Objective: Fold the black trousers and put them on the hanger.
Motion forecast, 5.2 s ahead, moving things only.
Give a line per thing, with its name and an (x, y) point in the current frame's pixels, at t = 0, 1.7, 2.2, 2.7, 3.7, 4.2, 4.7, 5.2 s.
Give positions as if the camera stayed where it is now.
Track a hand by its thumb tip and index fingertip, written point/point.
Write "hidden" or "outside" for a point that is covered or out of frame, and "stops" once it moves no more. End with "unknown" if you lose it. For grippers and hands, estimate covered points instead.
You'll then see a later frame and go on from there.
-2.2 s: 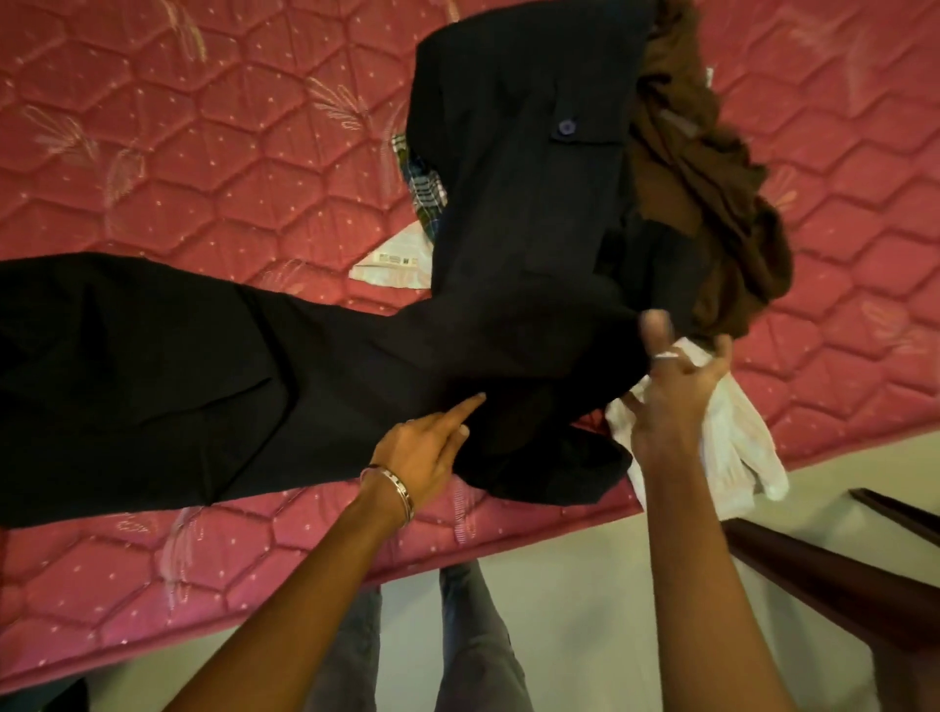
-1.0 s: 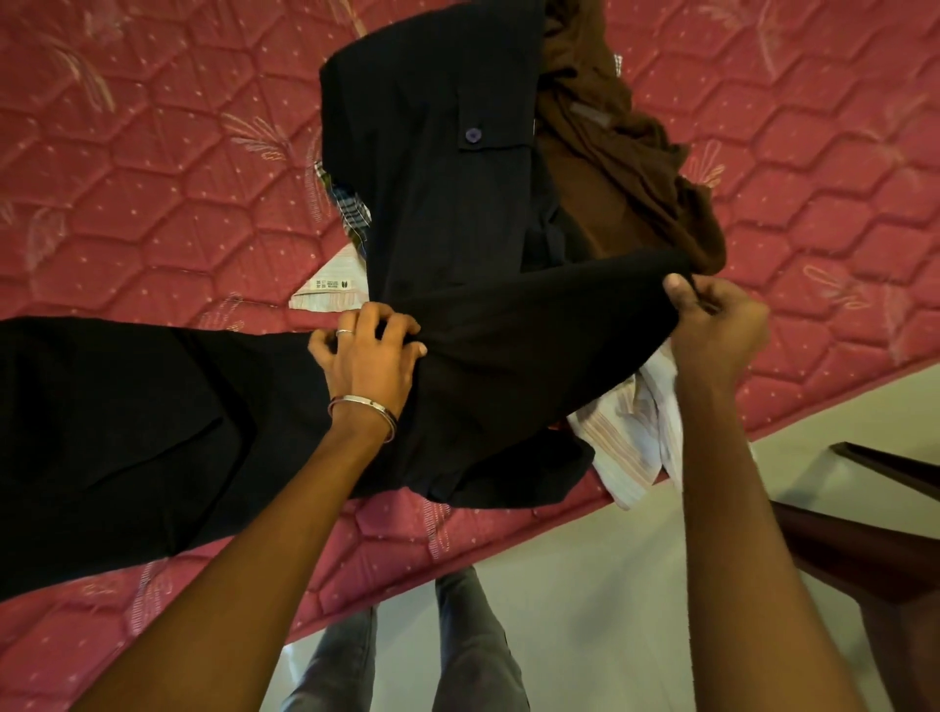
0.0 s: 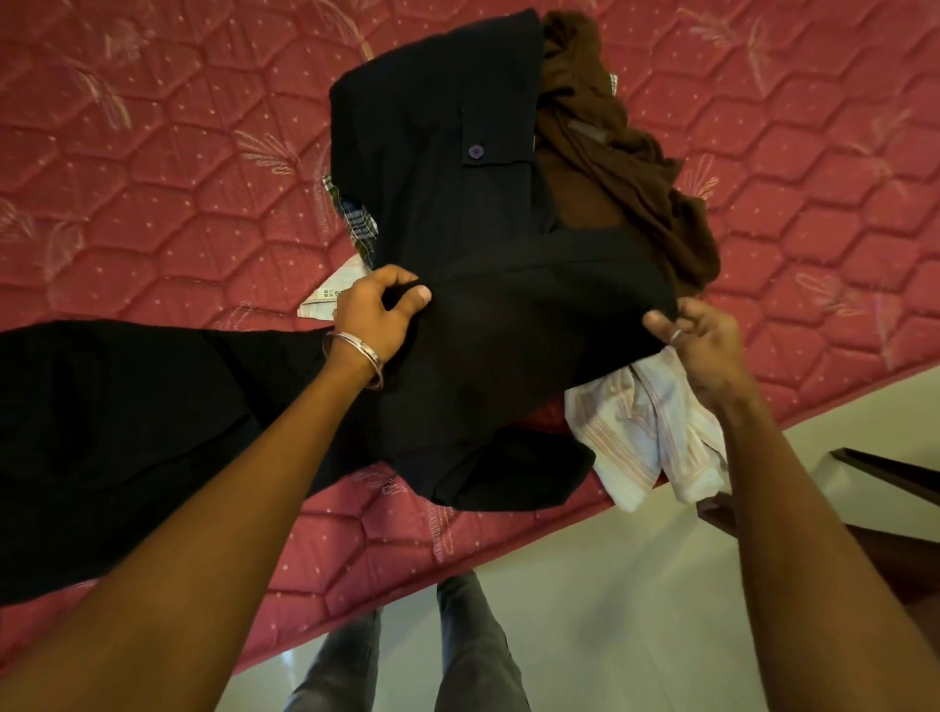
black trousers: (308, 404) (151, 413) (210, 421) (243, 424) (325, 407) (313, 419) (271, 429) (118, 454)
left hand: (425, 287)/(422, 286) (6, 535)/outside (102, 500)/(32, 451) (335, 463)/(324, 408) (356, 464)/(361, 399) (357, 471)/(370, 406) (264, 479)/(274, 444) outside/(0, 521)
right hand: (645, 316)/(647, 307) (61, 461)/(50, 399) unknown

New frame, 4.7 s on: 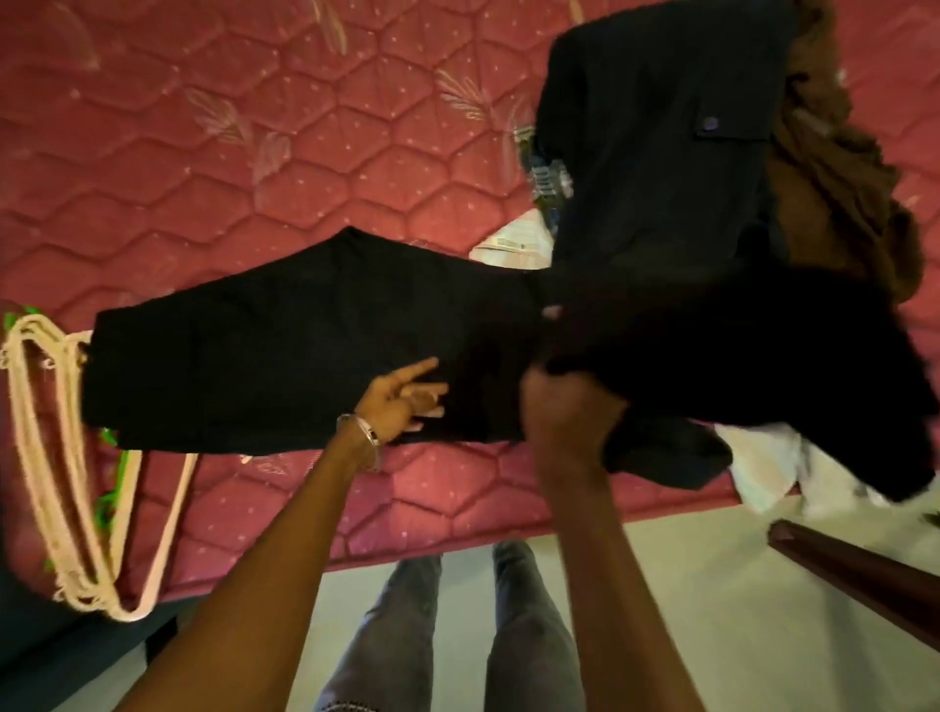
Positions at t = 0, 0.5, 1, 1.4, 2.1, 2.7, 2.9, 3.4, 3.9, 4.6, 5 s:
black trousers: (470, 352) (298, 351) (299, 359) (294, 357) (305, 355) (364, 352) (353, 342) (277, 353) (85, 179) (330, 377) (289, 227)
left hand: (433, 400)/(440, 371) (192, 369)/(196, 387) (179, 411)/(168, 415) (159, 414)/(128, 405) (150, 389)/(92, 381) (256, 422)/(190, 389) (394, 365)/(379, 345) (330, 278)/(344, 278) outside (203, 467)/(216, 454) (59, 321)/(82, 298)
right hand: (557, 323)/(571, 317) (345, 438)/(341, 409) (414, 354)/(444, 314) (391, 359)/(411, 322) (467, 332)/(492, 335) (508, 331)/(526, 301) (477, 319)/(485, 284) (450, 363)/(440, 399) (399, 226)/(389, 217) (438, 309)/(451, 316) (451, 117)/(431, 101)

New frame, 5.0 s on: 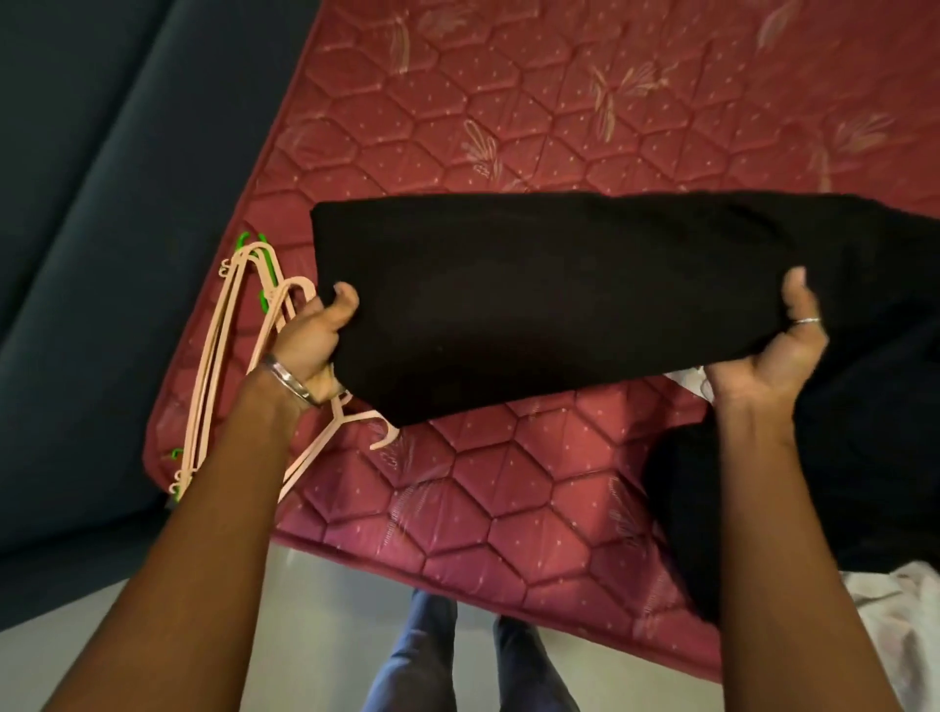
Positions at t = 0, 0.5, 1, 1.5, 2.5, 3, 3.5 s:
black trousers: (573, 294) (540, 389) stops
pink plastic hanger: (301, 404) (301, 404) (226, 375) (124, 354) (862, 424) (713, 364) (308, 417)
left hand: (354, 285)/(378, 275) (384, 427)/(373, 411) (295, 461)/(286, 445) (240, 374)/(237, 376) (746, 454)/(748, 424) (455, 368)/(475, 377) (304, 406)/(306, 403)
right hand: (774, 274)/(754, 250) (652, 452)/(676, 455) (431, 415)/(433, 399) (426, 410)/(427, 402) (764, 369)/(754, 351) (597, 357)/(586, 349) (343, 468)/(325, 424)

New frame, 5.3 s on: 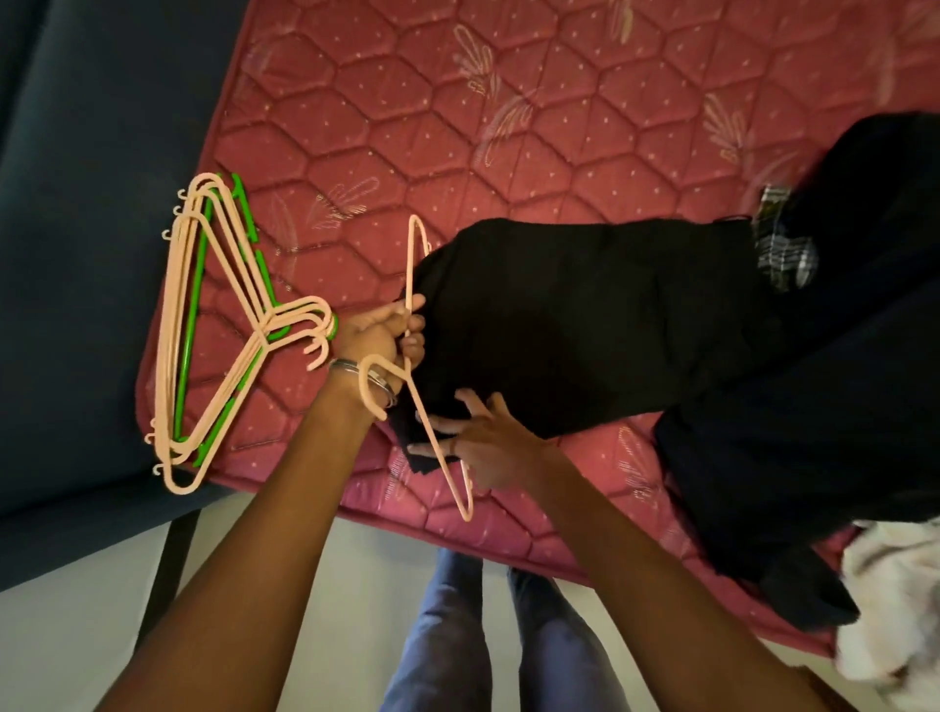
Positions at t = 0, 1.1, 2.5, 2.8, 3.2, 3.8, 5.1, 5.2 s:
black trousers: (573, 323) (538, 320) (529, 322) (528, 323) (524, 326) (659, 219) hidden hidden
pink plastic hanger: (423, 367) (541, 348) (579, 320) (585, 312) (578, 309) (835, 115) hidden hidden
left hand: (407, 322)/(419, 306) (464, 346)/(445, 343) (413, 340)/(410, 325) (410, 348)/(407, 338) (401, 345)/(373, 333) (467, 305)/(432, 279) unknown
right hand: (474, 457)/(410, 440) (574, 340)/(556, 343) (599, 310)/(586, 311) (607, 291)/(593, 297) (596, 239)/(596, 283) outside unknown

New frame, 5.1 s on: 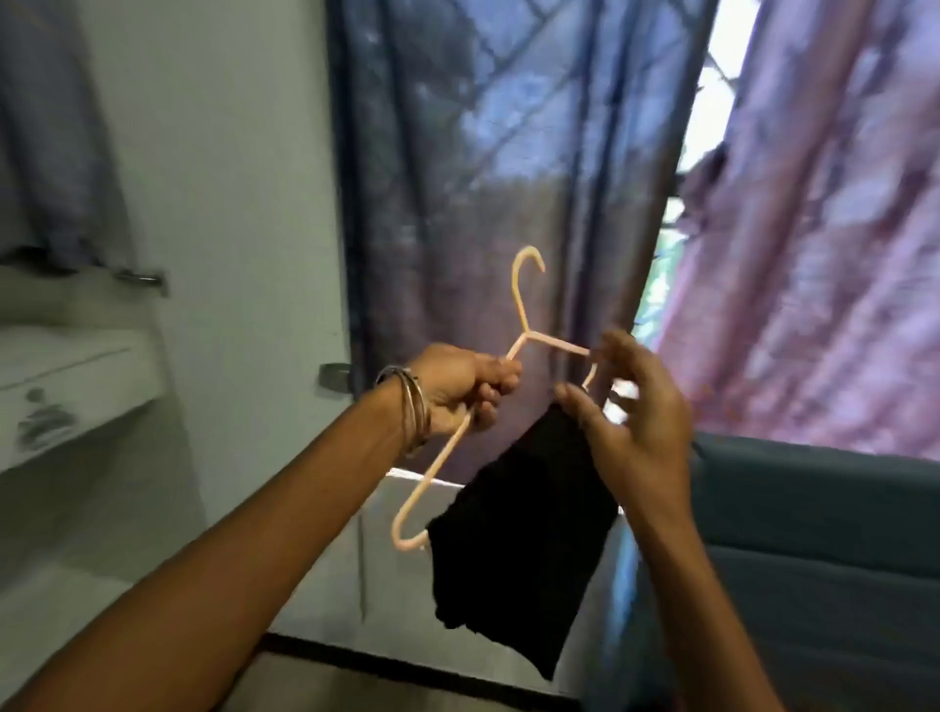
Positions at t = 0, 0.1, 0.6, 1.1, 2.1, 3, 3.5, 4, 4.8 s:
black trousers: (526, 543) (412, 509) outside outside outside outside outside outside hidden
pink plastic hanger: (499, 389) (401, 359) outside outside outside hidden hidden outside hidden
left hand: (509, 377)/(521, 375) (411, 346)/(419, 339) outside outside unknown
right hand: (549, 389)/(591, 337) (416, 424)/(450, 371) (2, 270)/(4, 260) outside outside unknown

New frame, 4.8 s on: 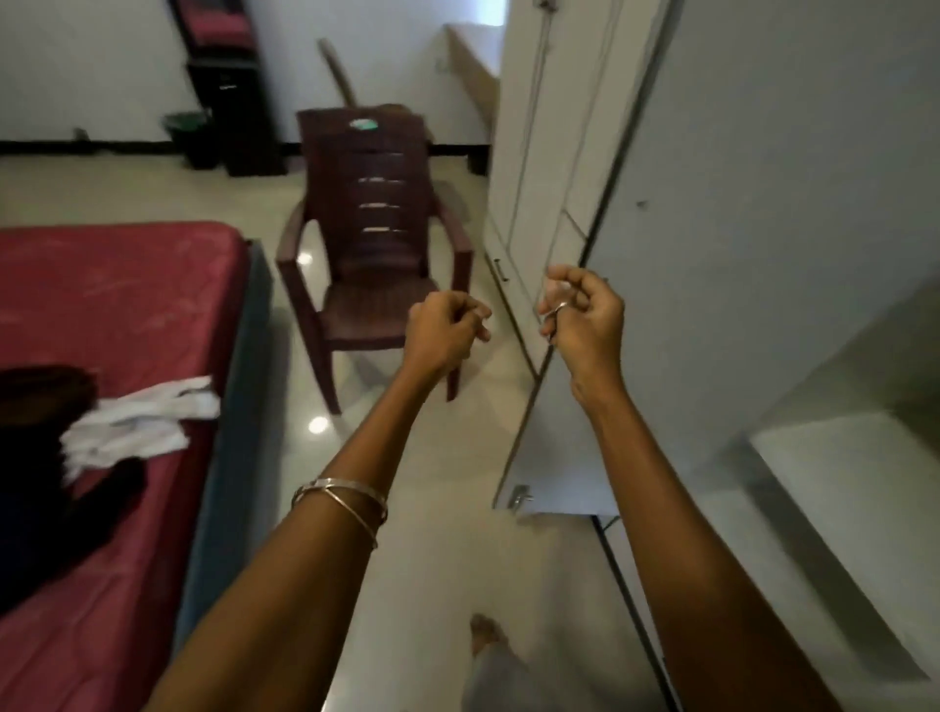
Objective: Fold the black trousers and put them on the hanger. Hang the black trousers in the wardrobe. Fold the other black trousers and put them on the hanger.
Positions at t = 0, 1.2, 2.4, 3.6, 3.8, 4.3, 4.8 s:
black drawstring trousers: (44, 499) (44, 499) outside outside outside outside outside
left hand: (477, 314)/(489, 321) outside outside unknown
right hand: (557, 287)/(548, 278) (1, 498)/outside outside outside outside outside unknown

